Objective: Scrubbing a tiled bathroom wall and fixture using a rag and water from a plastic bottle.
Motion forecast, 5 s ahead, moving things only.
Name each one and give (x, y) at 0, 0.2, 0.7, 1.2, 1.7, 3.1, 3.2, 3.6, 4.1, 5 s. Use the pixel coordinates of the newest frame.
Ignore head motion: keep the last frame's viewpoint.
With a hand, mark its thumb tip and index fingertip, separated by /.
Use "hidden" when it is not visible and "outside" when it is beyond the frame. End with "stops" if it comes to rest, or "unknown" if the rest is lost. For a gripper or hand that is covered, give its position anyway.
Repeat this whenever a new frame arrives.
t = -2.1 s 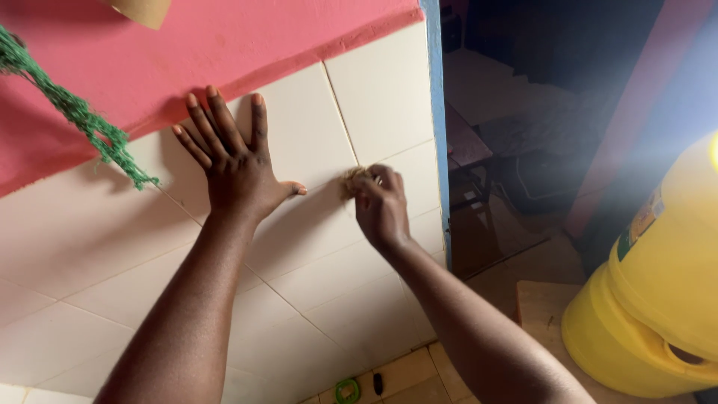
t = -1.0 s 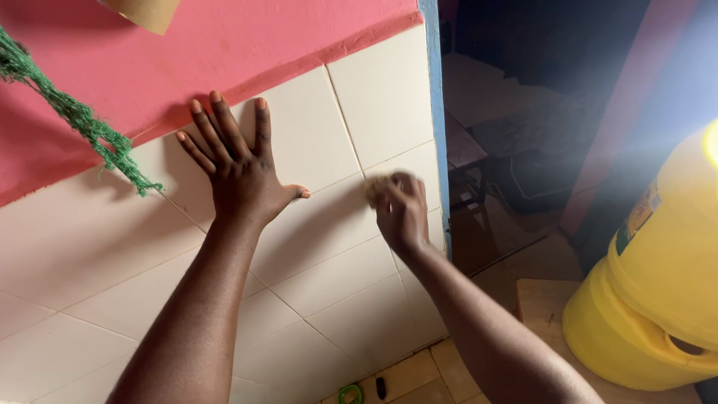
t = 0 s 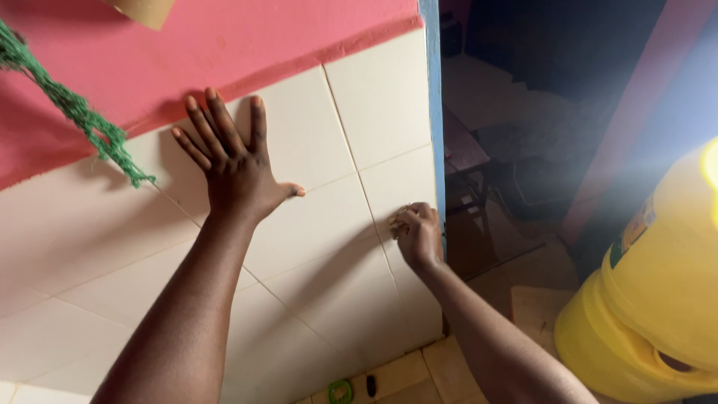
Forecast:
frayed beige scrubbing rag: (397, 221) (413, 186) (418, 202) (418, 206) (395, 229) (364, 213) (361, 246) (358, 215) (370, 200) (318, 187)
left hand: (304, 193)/(252, 98) (306, 192)/(256, 98) (308, 193)/(256, 99) (307, 196)/(256, 101) (311, 195)/(261, 101) (308, 201)/(264, 105) (309, 199)/(267, 104) (308, 204)/(267, 107) (234, 182)/(184, 126) (163, 171)/(115, 140)
right hand: (403, 226)/(398, 223) (414, 182)/(408, 190) (423, 204)/(418, 200) (424, 207)/(423, 203) (401, 231)/(402, 228) (366, 212)/(365, 213) (361, 245)/(357, 251) (369, 213)/(370, 215) (382, 198)/(373, 205) (320, 182)/(321, 190)

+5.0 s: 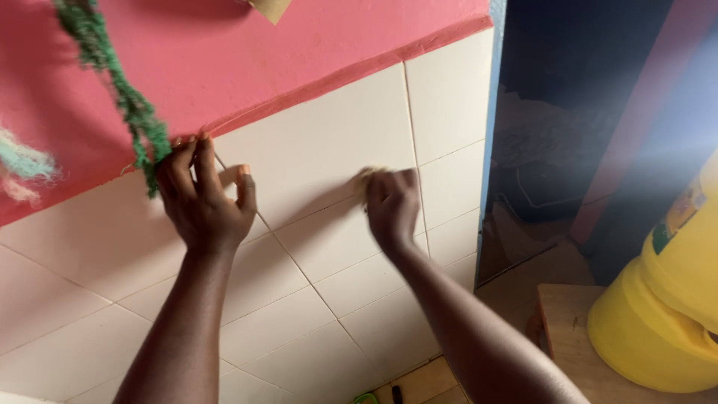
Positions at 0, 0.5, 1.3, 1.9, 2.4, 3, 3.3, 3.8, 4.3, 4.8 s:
frayed beige scrubbing rag: (370, 183) (367, 168) (319, 201) (283, 262) (293, 265) (278, 275) (304, 274) (313, 260) (344, 205) (343, 246)
right hand: (372, 178)/(372, 186) (375, 167)/(377, 163) (322, 200)/(324, 190) (281, 263)/(279, 267) (294, 269)/(291, 275) (272, 280)/(273, 277) (303, 274)/(301, 274) (314, 259)/(313, 260) (348, 205)/(348, 201) (345, 247)/(340, 252)

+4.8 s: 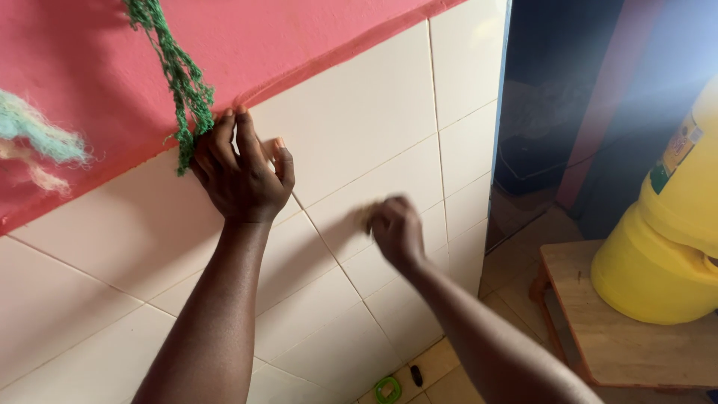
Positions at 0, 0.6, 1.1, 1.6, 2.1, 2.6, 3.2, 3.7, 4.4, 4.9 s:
frayed beige scrubbing rag: (372, 217) (350, 270) (357, 261) (391, 174) (396, 205) (396, 245) (432, 209) (405, 202) (383, 202) (345, 262)
right hand: (374, 217)/(371, 222) (344, 271)/(344, 274) (357, 260)/(355, 264) (398, 169)/(397, 167) (394, 205)/(397, 205) (399, 237)/(395, 241) (436, 205)/(435, 204) (410, 200)/(412, 198) (390, 198)/(392, 197) (350, 258)/(347, 258)

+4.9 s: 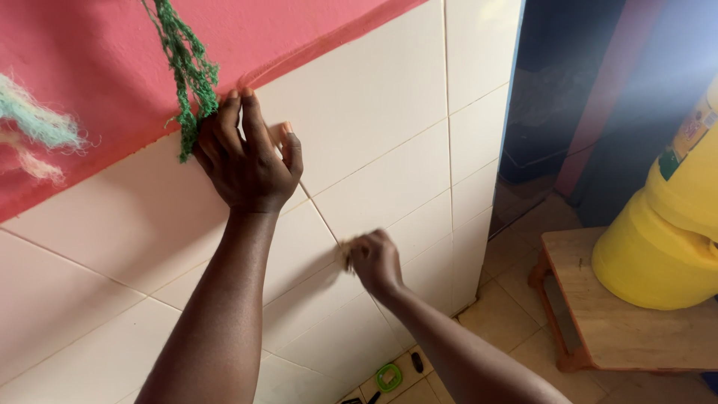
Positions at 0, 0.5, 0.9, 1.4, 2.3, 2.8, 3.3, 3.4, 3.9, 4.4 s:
frayed beige scrubbing rag: (348, 254) (352, 270) (379, 298) (409, 309) (406, 304) (403, 300) (404, 303) (404, 301) (410, 307) (412, 308)
left hand: (280, 125)/(245, 86) (280, 125)/(243, 88) (276, 125)/(238, 87) (347, 208)/(333, 191) (404, 304)/(400, 290) (400, 298)/(397, 285) (401, 298)/(391, 286) (400, 299)/(391, 288) (400, 300)/(401, 297) (401, 293)/(403, 294)
right hand: (353, 250)/(350, 250) (349, 266)/(347, 271) (390, 289)/(388, 283) (423, 303)/(421, 284) (421, 299)/(420, 286) (423, 297)/(411, 293) (409, 311)/(412, 307) (409, 311)/(412, 307) (416, 313)/(419, 305) (419, 313)/(419, 300)

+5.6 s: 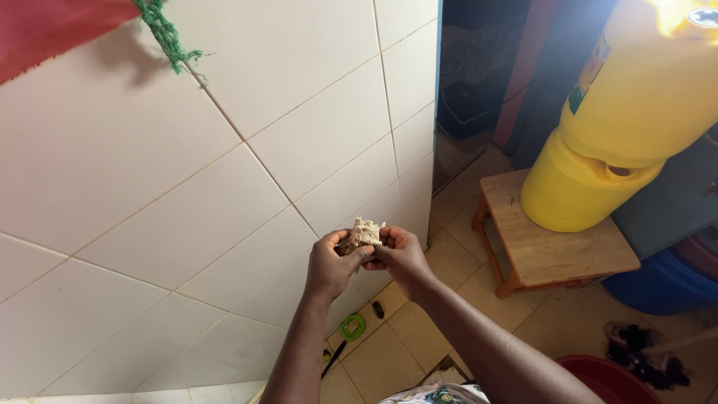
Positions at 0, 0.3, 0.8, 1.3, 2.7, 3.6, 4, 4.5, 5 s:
frayed beige scrubbing rag: (363, 236) (365, 238) (366, 241) (359, 238) (362, 214) (364, 217) (369, 183) (324, 200) (323, 175)
left hand: (370, 246)/(357, 234) (360, 245)/(358, 236) (355, 243)/(357, 235) (351, 236)/(351, 231) (359, 211)/(353, 210) (302, 181)/(284, 148) (277, 178)/(234, 94) (277, 179)/(240, 101) (277, 180)/(240, 103)
right hand: (367, 243)/(367, 235) (369, 244)/(368, 239) (373, 238)/(370, 237) (366, 236)/(370, 244) (361, 228)/(365, 216) (366, 224)/(371, 216) (373, 186)/(382, 174) (332, 203)/(332, 202) (324, 178)/(326, 179)

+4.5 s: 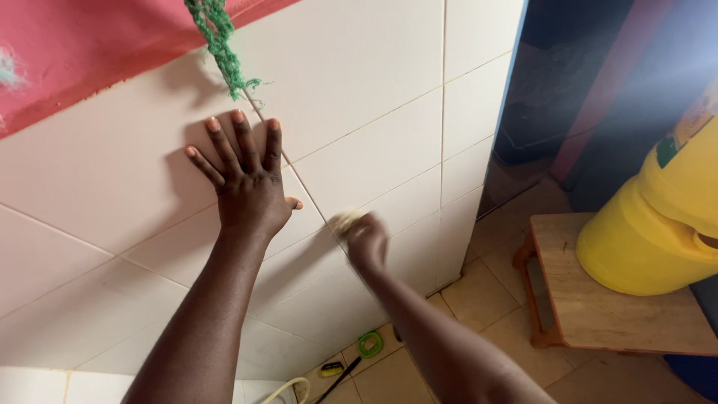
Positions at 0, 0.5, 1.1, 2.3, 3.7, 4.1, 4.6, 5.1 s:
frayed beige scrubbing rag: (347, 223) (350, 200) (321, 225) (315, 216) (366, 213) (363, 211) (357, 210) (364, 195)
left hand: (299, 201)/(273, 119) (299, 202)/(273, 121) (295, 199)/(274, 119) (283, 194)/(273, 123) (296, 210)/(274, 126) (299, 207)/(274, 125) (309, 204)/(274, 127) (319, 177)/(277, 99)
right hand: (355, 227)/(355, 227) (350, 203)/(352, 204) (324, 225)/(324, 216) (318, 224)/(314, 217) (368, 216)/(364, 213) (365, 211)/(364, 200) (361, 211)/(359, 202) (372, 190)/(370, 187)

